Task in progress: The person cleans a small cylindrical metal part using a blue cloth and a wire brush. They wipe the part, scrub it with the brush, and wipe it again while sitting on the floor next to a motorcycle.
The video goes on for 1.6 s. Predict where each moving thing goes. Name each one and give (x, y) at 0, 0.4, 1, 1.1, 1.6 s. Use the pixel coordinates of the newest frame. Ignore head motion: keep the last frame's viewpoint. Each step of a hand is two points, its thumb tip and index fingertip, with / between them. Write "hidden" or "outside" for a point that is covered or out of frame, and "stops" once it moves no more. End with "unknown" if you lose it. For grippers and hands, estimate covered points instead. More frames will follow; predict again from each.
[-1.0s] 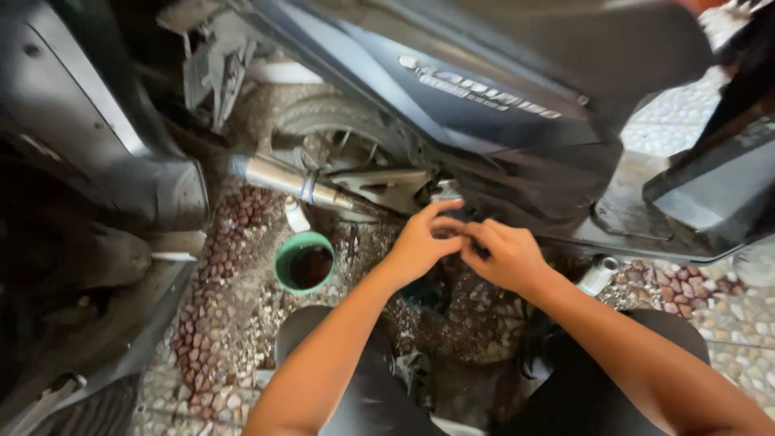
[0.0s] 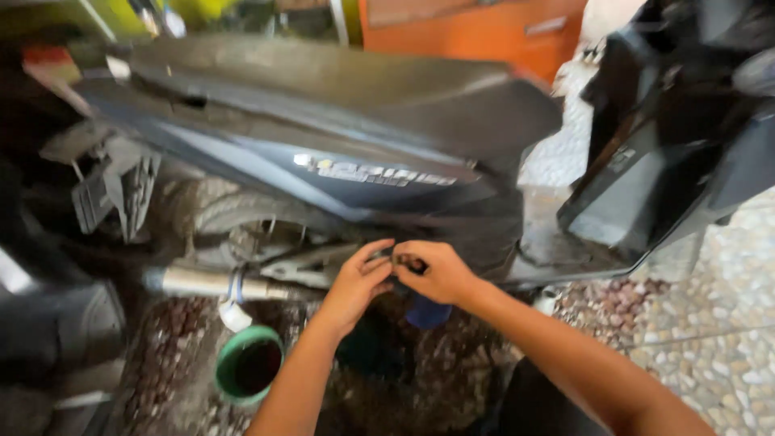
small cylindrical metal part: (391, 258) (379, 280) (382, 291) (383, 293) (379, 300)
blue cloth: (425, 305) (436, 311) (440, 321) (441, 326) (443, 362)
left hand: (388, 265)/(390, 242) (386, 285)/(382, 277) (388, 299)/(379, 291) (388, 302)/(378, 294) (386, 309)/(377, 302)
right hand: (397, 270)/(396, 258) (414, 295)/(409, 280) (427, 319)/(424, 313) (427, 322)/(428, 318) (444, 376)/(442, 368)

